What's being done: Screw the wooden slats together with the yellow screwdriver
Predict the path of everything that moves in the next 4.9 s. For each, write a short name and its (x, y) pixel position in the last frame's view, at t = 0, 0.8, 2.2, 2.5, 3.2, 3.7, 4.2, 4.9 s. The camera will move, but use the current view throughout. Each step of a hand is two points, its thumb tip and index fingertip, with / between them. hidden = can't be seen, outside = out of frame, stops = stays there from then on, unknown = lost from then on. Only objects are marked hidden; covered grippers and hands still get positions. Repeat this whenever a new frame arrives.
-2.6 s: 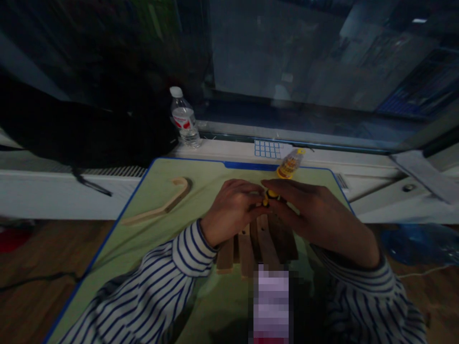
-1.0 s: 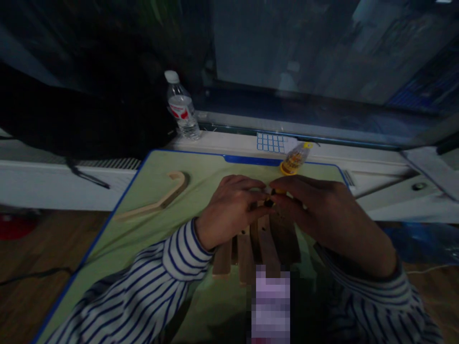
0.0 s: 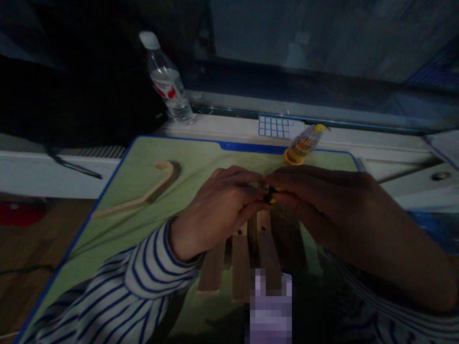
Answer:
right hand: (287, 200)/(267, 187) (285, 201)/(263, 186) (286, 199)/(262, 184) (285, 199)/(267, 184) (281, 201)/(268, 186) (285, 203)/(267, 174) (286, 199)/(268, 185) (279, 202)/(267, 186)

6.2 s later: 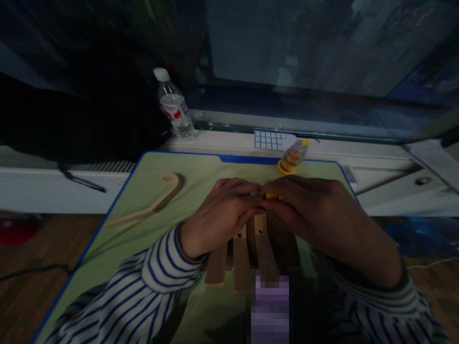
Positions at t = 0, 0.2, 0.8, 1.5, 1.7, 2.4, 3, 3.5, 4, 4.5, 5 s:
yellow and black screwdriver: (268, 198) (268, 198) (267, 198) (269, 197) (270, 197) (272, 203) (329, 218) (321, 247) (314, 246) (316, 259) (319, 274)
small metal screw: hidden hidden hidden hidden hidden hidden hidden hidden hidden (173, 247) (142, 264)
left hand: (262, 212)/(267, 209) (262, 212)/(266, 209) (260, 211)/(270, 207) (264, 210)/(264, 206) (264, 210)/(263, 206) (261, 210)/(268, 205) (256, 208)/(265, 196) (206, 243)/(211, 215) (206, 259)/(219, 243) (157, 260)/(172, 244) (136, 273)/(142, 263)
right hand: (269, 206)/(266, 198) (267, 204)/(267, 197) (266, 204)/(263, 197) (288, 327)/(277, 295) (289, 323)/(277, 293) (270, 209)/(262, 188) (342, 236)/(346, 217) (328, 262)/(331, 251) (287, 262)/(277, 242) (293, 288)/(278, 269) (167, 318)/(156, 296)

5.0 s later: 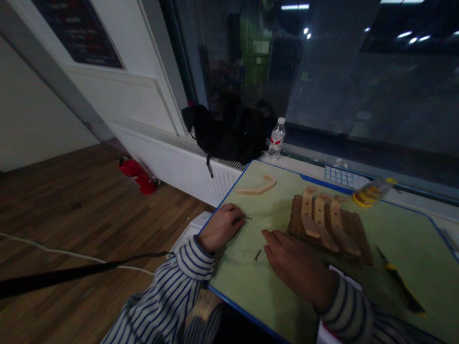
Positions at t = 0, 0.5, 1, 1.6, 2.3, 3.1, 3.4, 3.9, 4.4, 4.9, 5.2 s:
small metal screw: (247, 219) (251, 221) (290, 231) (380, 214) hidden hidden hidden hidden (337, 221) stops
left hand: (245, 222)/(246, 219) (252, 221)/(250, 224) (289, 230)/(283, 241) (326, 190)/(325, 181) (336, 204)/(344, 201) (334, 205)/(342, 201) (334, 203)/(341, 202) (334, 202)/(342, 202) (340, 202)/(349, 191) (334, 210)/(331, 206) (333, 237)/(338, 223)
right hand: (269, 250)/(261, 236) (271, 246)/(263, 233) (293, 239)/(284, 232) (388, 222)/(379, 213) (349, 221)/(340, 214) (341, 231)/(337, 226) (341, 232)/(336, 227) (341, 232)/(333, 223) (361, 229)/(352, 218) (407, 283)/(411, 275) (394, 296)/(402, 289)

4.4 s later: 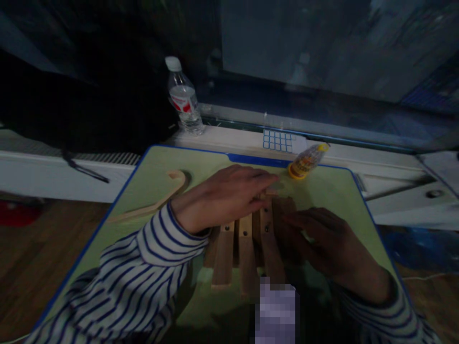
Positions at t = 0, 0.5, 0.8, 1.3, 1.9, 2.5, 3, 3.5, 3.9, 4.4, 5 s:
yellow and black screwdriver: hidden (328, 254) (323, 253) (349, 258) (417, 280) (301, 230) (285, 228) stops
left hand: (267, 203)/(278, 182) (252, 238)/(253, 223) (250, 294)/(262, 249) (246, 270)/(257, 253) (255, 234)/(260, 224) (260, 224)/(269, 226) (262, 228)/(264, 235) stops
right hand: (293, 234)/(283, 223) (335, 266)/(338, 248) (325, 276)/(330, 259) (351, 269)/(354, 258) (403, 250)/(407, 207) (292, 211)/(298, 181) (280, 213)/(282, 186) (277, 213)/(278, 185) (275, 213)/(276, 185) (274, 214)/(276, 187) (274, 214)/(279, 191)

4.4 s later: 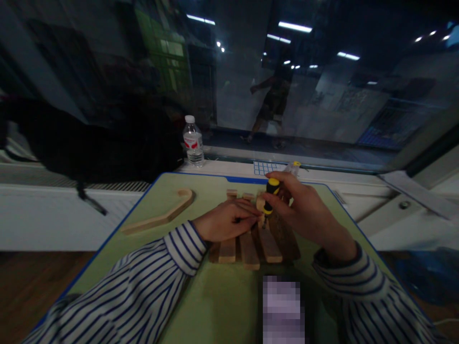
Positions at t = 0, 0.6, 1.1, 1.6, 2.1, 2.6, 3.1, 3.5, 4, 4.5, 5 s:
left hand: (260, 221)/(265, 230) (261, 221)/(263, 231) (261, 216)/(267, 215) (269, 216)/(271, 215) (269, 215)/(271, 214) (271, 216)/(271, 214) (271, 215)/(272, 216) (271, 216)/(272, 215) (270, 216)/(272, 216) (271, 216)/(273, 214) (270, 216)/(274, 210)
right hand: (265, 198)/(265, 179) (265, 198)/(267, 182) (266, 199)/(269, 184) (266, 199)/(269, 183) (275, 200)/(265, 179) (272, 198)/(263, 181) stops

